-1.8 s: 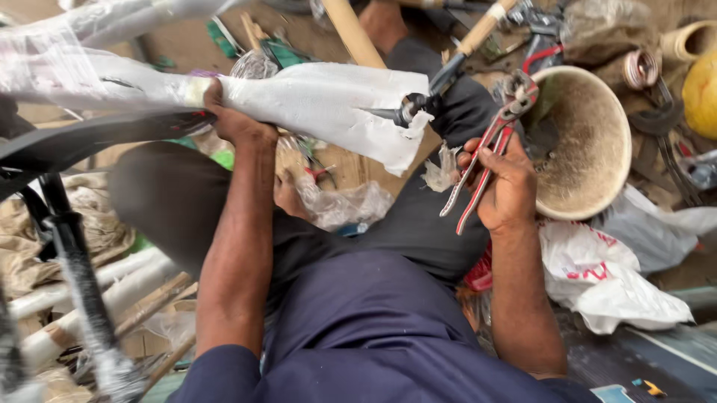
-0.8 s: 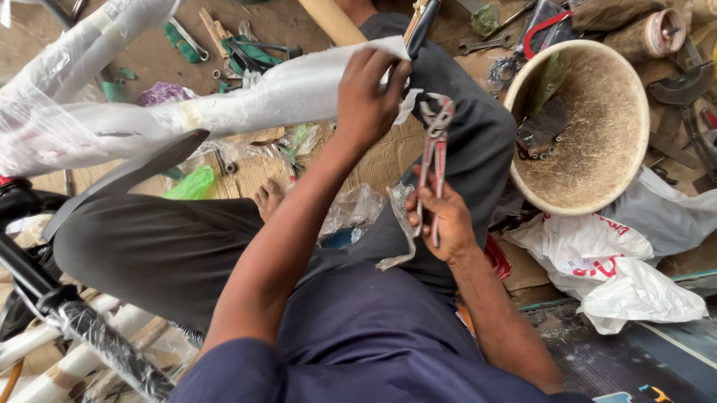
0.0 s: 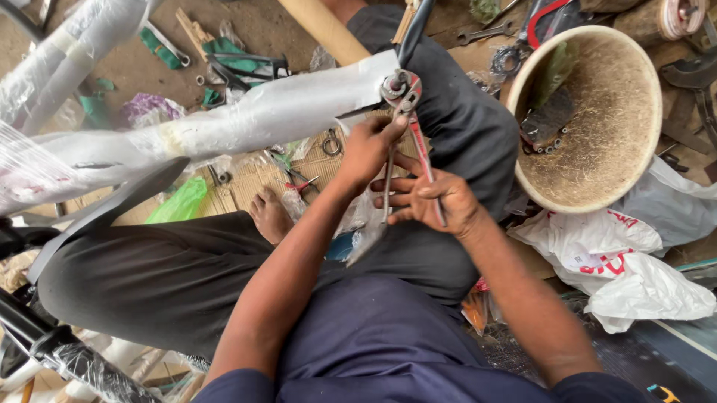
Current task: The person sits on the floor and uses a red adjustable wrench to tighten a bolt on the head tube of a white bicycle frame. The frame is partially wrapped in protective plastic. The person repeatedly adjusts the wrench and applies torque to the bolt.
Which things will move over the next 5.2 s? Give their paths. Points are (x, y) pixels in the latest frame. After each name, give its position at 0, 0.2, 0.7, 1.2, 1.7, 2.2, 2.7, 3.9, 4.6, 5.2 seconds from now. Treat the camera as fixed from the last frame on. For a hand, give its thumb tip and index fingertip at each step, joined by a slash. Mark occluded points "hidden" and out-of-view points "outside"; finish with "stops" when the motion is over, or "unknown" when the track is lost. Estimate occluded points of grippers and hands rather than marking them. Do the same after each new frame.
red-handled adjustable pliers wrench: (406, 140) (404, 142) (399, 136) (403, 138) (403, 140) (399, 138) (414, 143) (400, 145) (362, 153) (438, 134)
left hand: (403, 121)/(397, 121) (413, 110)/(420, 107) (396, 124)/(402, 132) (402, 123)/(411, 130) (400, 109)/(407, 117) (395, 111)/(401, 113) (426, 101)/(428, 121) (433, 116)/(420, 134) (404, 125)/(396, 141) (434, 92)/(443, 112)
right hand: (423, 189)/(384, 156) (418, 180)/(380, 171) (423, 170)/(412, 165) (415, 173)/(404, 176) (414, 190)/(389, 172) (414, 192)/(383, 163) (433, 184)/(407, 176) (398, 178)/(389, 191) (335, 178)/(333, 179) (458, 177)/(466, 136)

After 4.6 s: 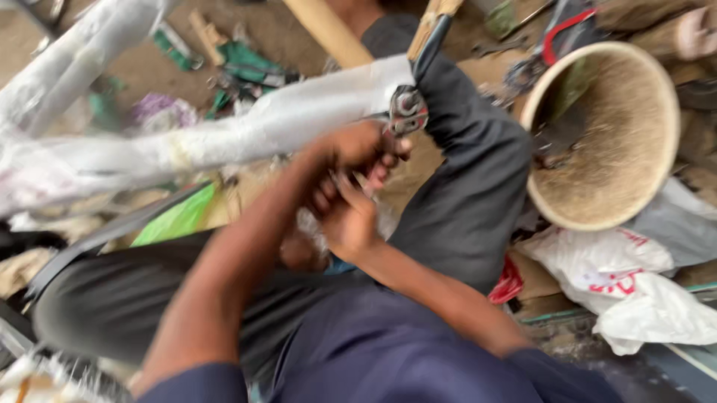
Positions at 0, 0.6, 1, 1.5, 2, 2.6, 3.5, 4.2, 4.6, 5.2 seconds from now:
red-handled adjustable pliers wrench: (370, 157) (445, 142) (457, 100) (462, 102) (461, 106) (410, 157) (428, 150) (412, 156) (368, 158) (356, 156)
left hand: (412, 132)/(404, 146) (443, 100)/(451, 121) (446, 71)/(465, 79) (458, 78)/(471, 77) (438, 63)/(453, 90) (428, 108)/(430, 130) (435, 114)/(434, 130) (429, 121)/(424, 138) (409, 142)/(399, 152) (393, 144)/(386, 154)
right hand: (342, 180)/(340, 181) (463, 185)/(471, 146) (513, 109)/(515, 66) (501, 126)/(499, 78) (487, 122)/(488, 96) (415, 192)/(396, 187) (439, 190)/(422, 196) (422, 168)/(404, 175) (343, 166)/(337, 173) (329, 161)/(320, 171)

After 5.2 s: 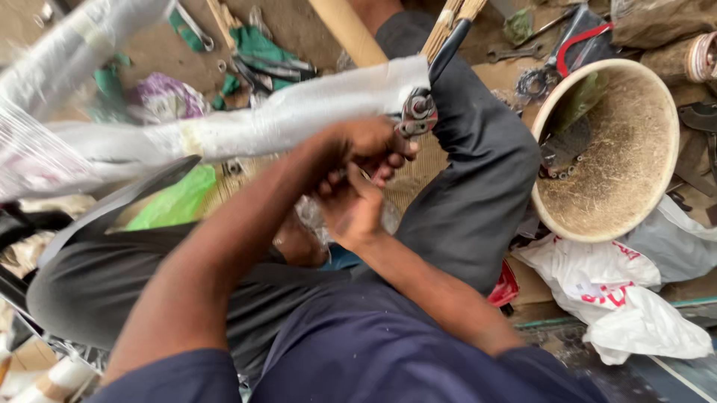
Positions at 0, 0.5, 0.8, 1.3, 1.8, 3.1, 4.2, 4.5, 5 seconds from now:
red-handled adjustable pliers wrench: (379, 159) (403, 159) (409, 168) (373, 156) (395, 166) (411, 165) (416, 157) (427, 156) (398, 156)
left hand: (417, 149)/(408, 159) (440, 138)/(421, 148) (434, 145)/(430, 152) (413, 142)/(408, 154) (436, 155)/(416, 165) (445, 100)/(434, 95) (443, 96)/(425, 84) (447, 79)/(426, 81) (408, 131)/(411, 135)
right hand: (351, 163)/(339, 172) (383, 188)/(384, 198) (405, 191)/(385, 191) (354, 170)/(337, 179) (368, 168)/(365, 187) (401, 196)/(387, 172) (399, 194)/(389, 160) (399, 196)/(396, 154) (383, 204)/(371, 173)

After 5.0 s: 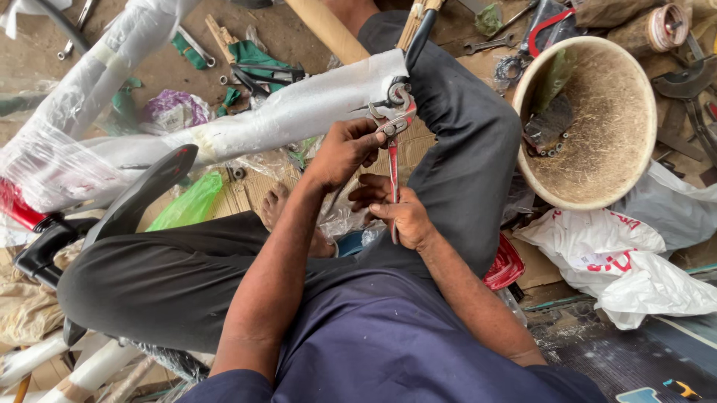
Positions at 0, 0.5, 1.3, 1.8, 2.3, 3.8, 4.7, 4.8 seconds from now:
red-handled adjustable pliers wrench: (381, 159) (381, 155) (388, 161) (393, 162) (394, 157) (382, 144) stops
bicycle frame wrapped in white plastic: (207, 142) (207, 142) (207, 142) (207, 142) (207, 142) (207, 142) (188, 146) (175, 148)
left hand: (385, 134)/(390, 138) (384, 133)/(386, 141) (395, 137)/(397, 135) (401, 130)/(403, 140) (403, 130)/(404, 136) (405, 139)/(403, 140) (279, 118)/(286, 106) (265, 116)/(272, 105)
right hand: (373, 205)/(360, 179) (380, 202)/(369, 187) (381, 205)/(375, 192) (395, 208)/(368, 174) (398, 182)/(392, 176) (366, 174)/(336, 166) (370, 189)/(362, 155) (370, 190)/(362, 158)

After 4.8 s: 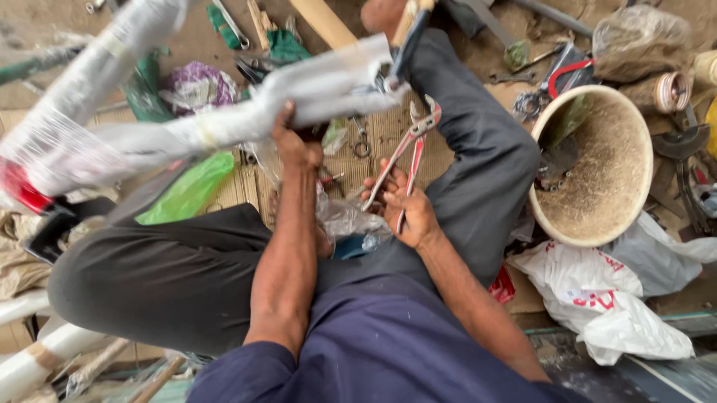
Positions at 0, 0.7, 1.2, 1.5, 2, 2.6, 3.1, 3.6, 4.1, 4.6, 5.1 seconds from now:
red-handled adjustable pliers wrench: (408, 157) (398, 154) (382, 159) (382, 153) (376, 149) (379, 162) (388, 160) (394, 157) (369, 157) (355, 165) (402, 153)
bicycle frame wrapped in white plastic: (206, 130) (200, 144) stops
left hand: (289, 105)/(295, 94) (339, 127)/(348, 131) (379, 151)/(383, 145) (376, 148)/(372, 151) (371, 144)/(368, 151) (381, 142)/(382, 146) (392, 139)/(396, 144) (400, 124)/(403, 147) (390, 138)/(387, 156) (387, 155)/(380, 167) (416, 126)/(412, 143)
right hand: (389, 196)/(383, 163) (380, 197)/(372, 165) (387, 198)/(382, 181) (406, 181)/(397, 166) (396, 181)/(388, 163) (378, 203)/(365, 186) (397, 197)/(382, 190) (404, 195)/(391, 196) (361, 179)/(345, 179) (329, 188)/(327, 188) (412, 188)/(402, 192)

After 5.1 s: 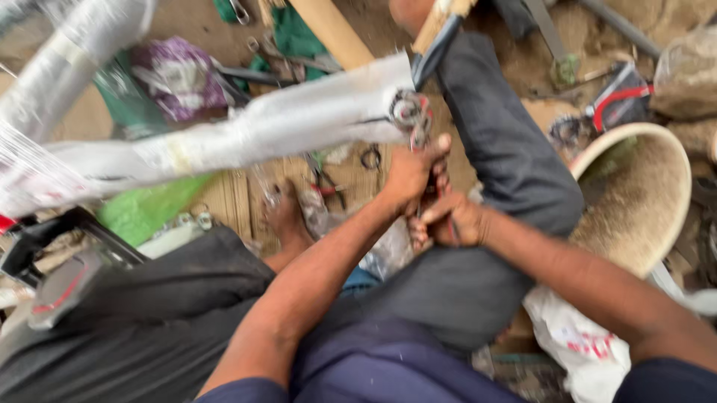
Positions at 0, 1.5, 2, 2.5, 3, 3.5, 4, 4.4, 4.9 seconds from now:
red-handled adjustable pliers wrench: (426, 166) (390, 161) (436, 167) (428, 158) (419, 159) (433, 159) (416, 148) (415, 140) (468, 147)
bicycle frame wrapped in white plastic: (181, 154) (181, 154) (193, 157) (188, 149) (158, 162) (157, 160) (184, 149) (196, 160) (192, 167)
left hand: (449, 136)/(439, 155) (404, 124)/(386, 118) (422, 82)/(410, 69) (417, 77)/(396, 63) (412, 82)/(389, 68) (405, 77)/(390, 85) (402, 64)/(364, 71) (417, 69)/(383, 72) (401, 101)/(364, 105)
right hand: (430, 210)/(417, 210) (372, 196)/(356, 176) (411, 190)/(405, 158) (404, 179)/(401, 150) (395, 179)/(392, 156) (406, 179)/(406, 154) (390, 177)/(390, 146) (385, 175)/(387, 143) (424, 189)/(432, 156)

